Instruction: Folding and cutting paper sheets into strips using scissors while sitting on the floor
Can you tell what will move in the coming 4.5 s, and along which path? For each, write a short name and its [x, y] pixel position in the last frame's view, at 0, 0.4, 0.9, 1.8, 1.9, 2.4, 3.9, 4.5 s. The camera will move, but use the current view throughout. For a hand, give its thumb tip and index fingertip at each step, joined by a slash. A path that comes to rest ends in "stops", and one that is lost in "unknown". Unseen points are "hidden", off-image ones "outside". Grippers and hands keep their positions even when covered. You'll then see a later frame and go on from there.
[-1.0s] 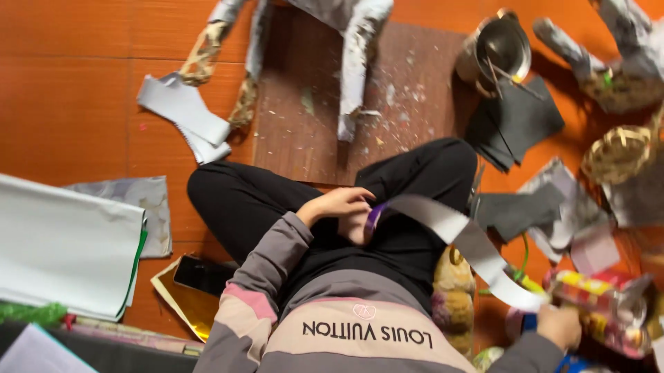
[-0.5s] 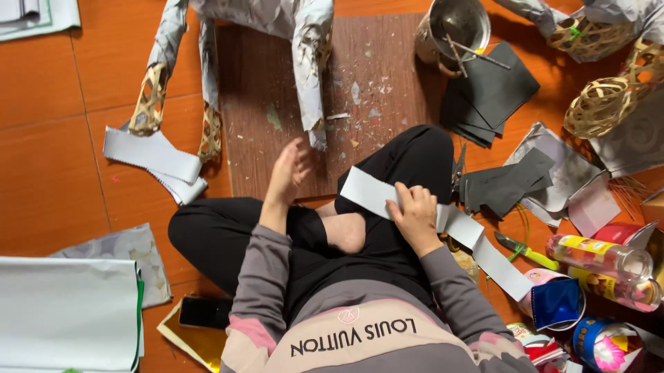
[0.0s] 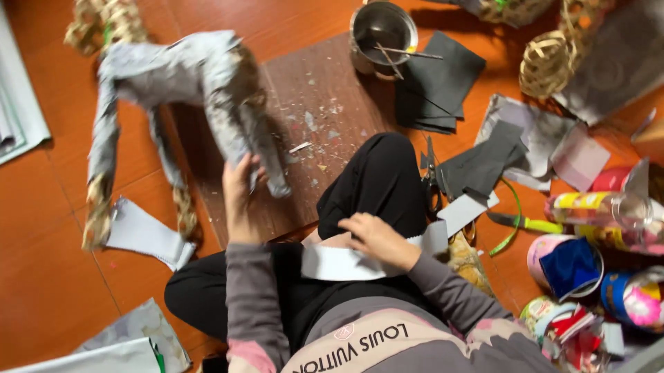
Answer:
paper-covered woven bamboo horse frame: [171, 73] [155, 133] stops
steel glue pot with sticks: [383, 37] [383, 37] [383, 37] [383, 37] [383, 37] [356, 52] [348, 58] [348, 58]
left hand: [249, 154]/[245, 154] [228, 214]/[236, 200] [214, 255]/[212, 249] stops
right hand: [346, 241]/[339, 223] [412, 143]/[415, 137] [445, 114]/[450, 107] [404, 119]/[408, 137] [395, 96]/[390, 108] [380, 79]/[384, 75] [364, 113]/[368, 110] [429, 140]/[429, 135]

